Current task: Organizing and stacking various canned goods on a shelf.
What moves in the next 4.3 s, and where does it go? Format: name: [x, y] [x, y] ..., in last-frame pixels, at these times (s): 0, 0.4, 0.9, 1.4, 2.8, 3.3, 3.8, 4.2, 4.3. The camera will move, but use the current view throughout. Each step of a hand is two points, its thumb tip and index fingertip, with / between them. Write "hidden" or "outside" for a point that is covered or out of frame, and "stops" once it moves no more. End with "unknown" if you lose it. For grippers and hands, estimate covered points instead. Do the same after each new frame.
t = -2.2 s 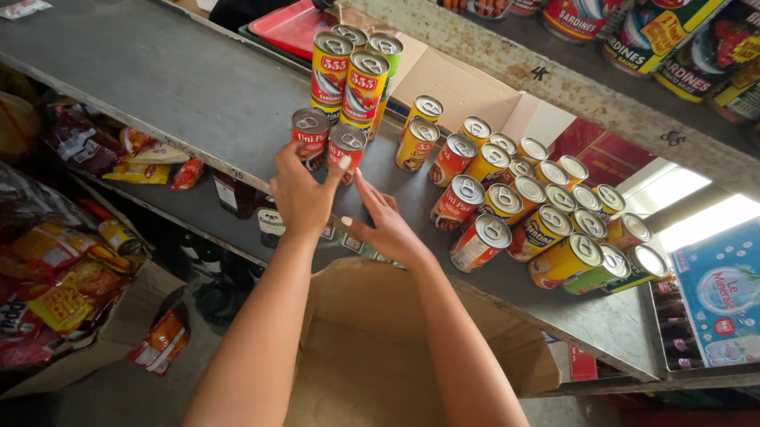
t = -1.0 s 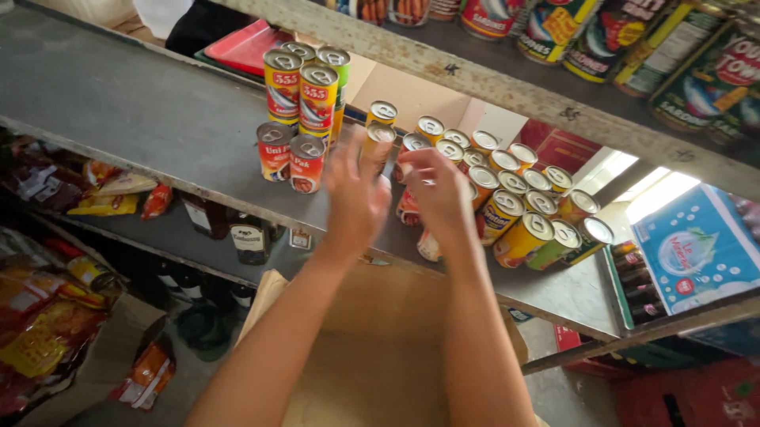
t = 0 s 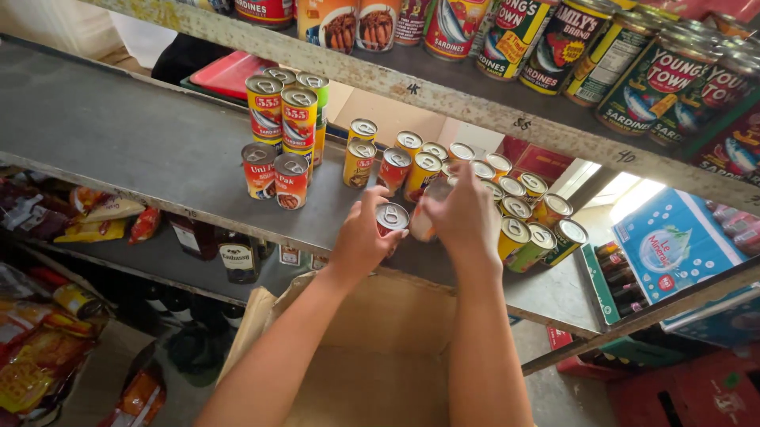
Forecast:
red Uni Pak can: [389, 228] [388, 230] [387, 226] [385, 235] [315, 205] [324, 200] stops
red Uni Pak can: [429, 213] [401, 197] [398, 191] [394, 189] [320, 163] [329, 157] stops
left hand: [404, 232]/[385, 191] [412, 240]/[381, 186] [402, 227]/[383, 195] [388, 222]/[380, 202] [331, 193]/[305, 175] [337, 192]/[307, 169] stops
right hand: [423, 200]/[453, 171] [392, 185]/[422, 155] [386, 205]/[396, 183] [381, 211]/[386, 197] [345, 224]/[342, 212] [336, 235]/[334, 222] [343, 230]/[347, 200] [344, 238]/[349, 186] [342, 236]/[356, 182]

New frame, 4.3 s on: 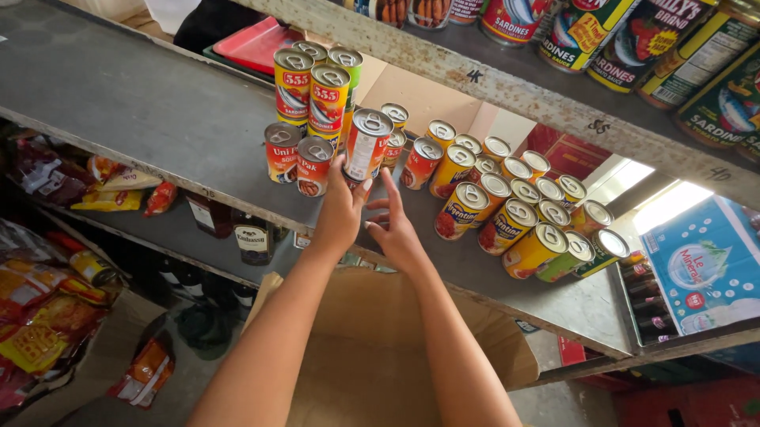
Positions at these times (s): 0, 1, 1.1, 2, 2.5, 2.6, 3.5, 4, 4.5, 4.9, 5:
red Uni Pak can: [356, 189] [358, 190] [358, 188] [355, 176] [354, 167] [355, 166] [357, 154] stops
red Uni Pak can: [366, 145] [364, 145] [365, 144] [366, 132] [366, 123] [366, 122] [367, 106] stops
left hand: [367, 182]/[342, 154] [363, 180]/[340, 154] [367, 181]/[345, 152] [367, 197]/[351, 186] [370, 196]/[352, 180] [370, 195]/[352, 178] [369, 190]/[354, 161] [372, 189]/[358, 160] [406, 198]/[407, 167] [453, 240]/[462, 205] [451, 237]/[453, 207]
right hand: [368, 228]/[387, 172] [364, 230]/[380, 172] [362, 229]/[379, 174] [361, 221]/[360, 190] [358, 210]/[363, 179] [360, 208]/[365, 177] [362, 200]/[366, 161] [361, 197]/[368, 165] [403, 214]/[402, 180] [536, 210]/[545, 201] [535, 214]/[544, 206]

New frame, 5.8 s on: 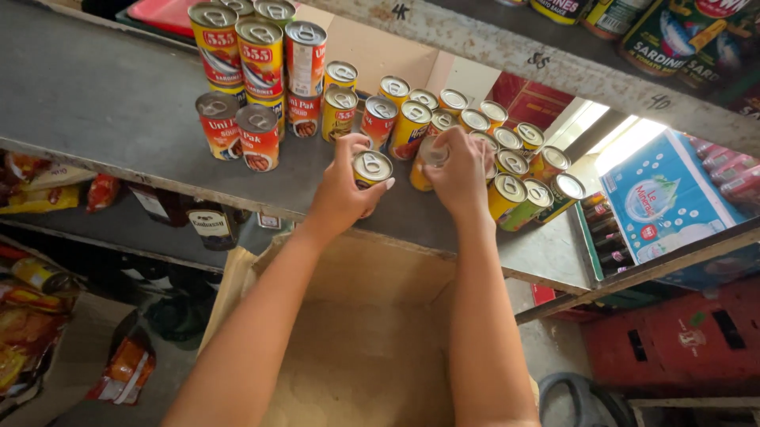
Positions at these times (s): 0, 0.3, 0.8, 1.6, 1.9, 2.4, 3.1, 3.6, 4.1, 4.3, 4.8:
orange-yellow Argentina can: [431, 164] [448, 116] [444, 125] [412, 125] [396, 132] [376, 128] stops
left hand: [390, 183]/[366, 143] [387, 184]/[364, 147] [385, 179]/[355, 144] [386, 183]/[366, 144] [384, 184]/[364, 144] [381, 178]/[357, 139] [367, 170]/[347, 136] [370, 172]/[349, 139] [369, 174]/[347, 138] [372, 173]/[349, 139] [379, 171]/[346, 140]
right hand: [422, 161]/[441, 145] [485, 105]/[480, 97] [476, 102]/[430, 106] [445, 123]/[411, 102] [387, 131]/[399, 133] [362, 142]/[385, 124] [357, 170]/[370, 154] [363, 170]/[375, 146] [361, 169]/[373, 148] [361, 169]/[372, 146] [358, 205]/[358, 160]

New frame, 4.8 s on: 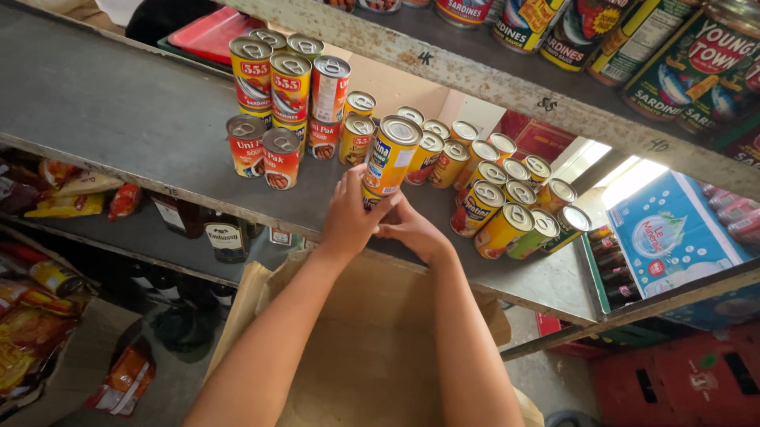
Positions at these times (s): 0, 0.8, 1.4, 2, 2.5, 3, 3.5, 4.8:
yellow and dark Argentina can: [374, 204] [373, 206] [374, 207] [356, 193] [335, 177] stops
orange-yellow Argentina can: [391, 155] [389, 158] [388, 155] [365, 144] [344, 127] stops
left hand: [396, 196]/[368, 167] [391, 194]/[363, 160] [380, 194]/[365, 167] [373, 180]/[342, 155] [352, 163]/[320, 139] [343, 164]/[322, 140] [344, 163]/[322, 142] [355, 179]/[340, 193]
right hand: [374, 227]/[376, 185] [371, 223]/[385, 178] [369, 218]/[388, 178] [359, 204]/[369, 181] [353, 170]/[342, 167] [338, 194]/[367, 146] [337, 195]/[363, 152] [336, 183]/[341, 187]

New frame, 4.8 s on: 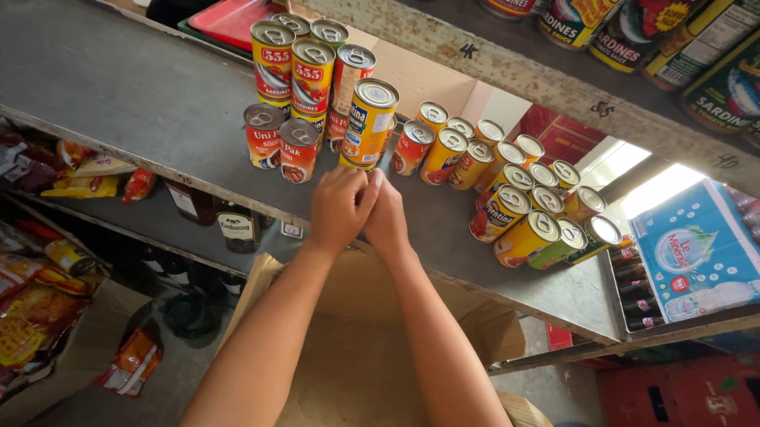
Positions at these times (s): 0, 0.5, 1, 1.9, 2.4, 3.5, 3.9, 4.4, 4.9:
yellow and dark Argentina can: [354, 172] [357, 170] [350, 159] [346, 149] stops
orange-yellow Argentina can: [368, 123] [367, 117] [361, 106] [355, 95] [361, 92] stops
golden yellow 555 can: [379, 137] [379, 137] [379, 137] [379, 137] [379, 137] [389, 133] [383, 152] [398, 185] [393, 176]
yellow and dark Argentina can: [443, 157] [443, 157] [443, 157] [443, 157] [443, 157] [451, 155] [450, 166] [434, 191] [428, 195]
left hand: [378, 179]/[360, 193] [365, 170]/[356, 174] [365, 169]/[355, 166] [360, 167]/[347, 150] [373, 175]/[362, 149] [399, 179]/[397, 125] [396, 171]/[404, 149] [419, 189]/[386, 140] [406, 190]/[384, 146]
right hand: [356, 182]/[361, 186] [357, 179]/[364, 178] [355, 179]/[357, 165] [346, 193]/[351, 160] [437, 166]/[463, 128] [435, 174]/[456, 157] [431, 168]/[463, 152] [423, 181]/[450, 157] [401, 212]/[427, 177]

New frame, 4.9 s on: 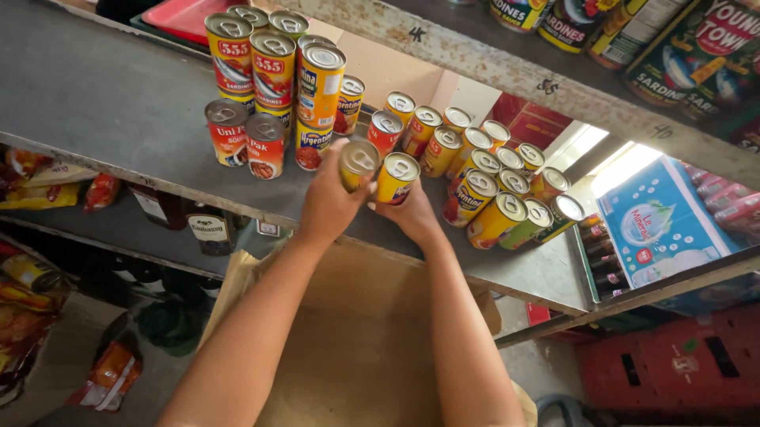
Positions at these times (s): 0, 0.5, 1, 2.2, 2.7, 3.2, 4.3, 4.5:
golden yellow 555 can: [356, 166] [389, 137] [404, 143] [379, 116] [356, 87] [353, 85] [362, 91] [362, 91]
yellow and dark Argentina can: [394, 184] [393, 184] [391, 190] [365, 161] [342, 137] [340, 135] [351, 144] [351, 144]
left hand: [371, 179]/[344, 136] [409, 162]/[377, 121] [415, 173]/[388, 131] [364, 169]/[348, 163] [344, 161]/[322, 139] [341, 159]/[301, 123] [423, 235]/[438, 203] [427, 237]/[438, 201]
right hand: [370, 203]/[393, 166] [364, 206]/[385, 166] [365, 207]/[393, 164] [362, 171]/[387, 158] [357, 150]/[365, 122] [349, 158]/[360, 131] [478, 210]/[493, 182] [470, 213]/[491, 189]

